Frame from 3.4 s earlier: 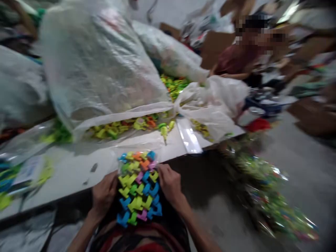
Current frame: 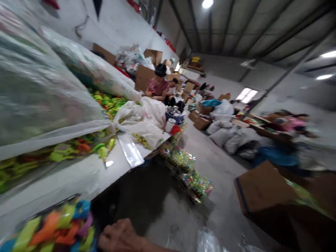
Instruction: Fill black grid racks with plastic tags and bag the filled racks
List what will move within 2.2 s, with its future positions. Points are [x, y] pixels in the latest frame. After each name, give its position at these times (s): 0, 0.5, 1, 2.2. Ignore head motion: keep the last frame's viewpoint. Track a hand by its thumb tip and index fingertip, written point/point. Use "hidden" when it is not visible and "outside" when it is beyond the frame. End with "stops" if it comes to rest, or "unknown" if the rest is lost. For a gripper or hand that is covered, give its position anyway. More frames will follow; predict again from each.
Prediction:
black rack filled with colorful tags: [52, 230] outside outside [142, 188]
clear plastic packaging bag: [55, 220] outside outside [150, 180]
right hand: outside/[103, 249] outside outside [186, 142]/[190, 151]

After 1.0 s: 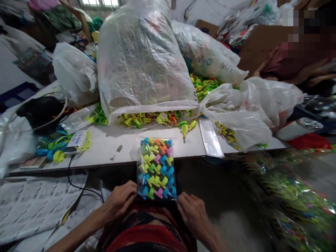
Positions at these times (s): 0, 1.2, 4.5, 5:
black rack filled with colorful tags: [156, 169] [267, 178] hidden hidden
clear plastic packaging bag: [156, 167] [284, 178] hidden hidden
left hand: [133, 193]/[135, 199] [266, 119]/[249, 121] unknown
right hand: [181, 200]/[179, 208] outside unknown

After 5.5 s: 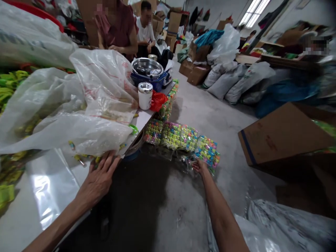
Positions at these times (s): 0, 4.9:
right hand: [200, 157]/[193, 159] outside

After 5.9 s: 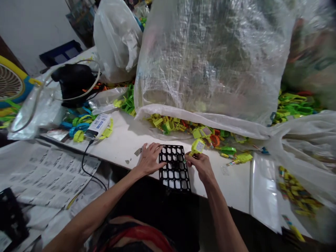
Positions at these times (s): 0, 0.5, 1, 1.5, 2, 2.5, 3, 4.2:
empty black grid rack: [174, 168] [167, 171] [165, 167] stops
yellow plastic tag with gray face: [198, 146] [171, 139] [161, 142] [148, 146] [146, 145] stops
yellow plastic tag: hidden hidden hidden hidden [170, 138] [168, 141] [176, 161] [184, 172]
left hand: [165, 162]/[164, 147] [161, 164]/[157, 148] [159, 159]/[156, 145] [148, 151]/[148, 150] [147, 151]/[145, 146] [145, 151]/[145, 146] [180, 169]/[179, 165] [192, 172]/[185, 172]
right hand: [185, 155]/[187, 158] [159, 144]/[160, 146] [157, 147]/[157, 147] [162, 129]/[158, 131] [173, 155]/[174, 155] [159, 151]/[159, 151] [172, 177]/[169, 177] [231, 162]/[226, 155]

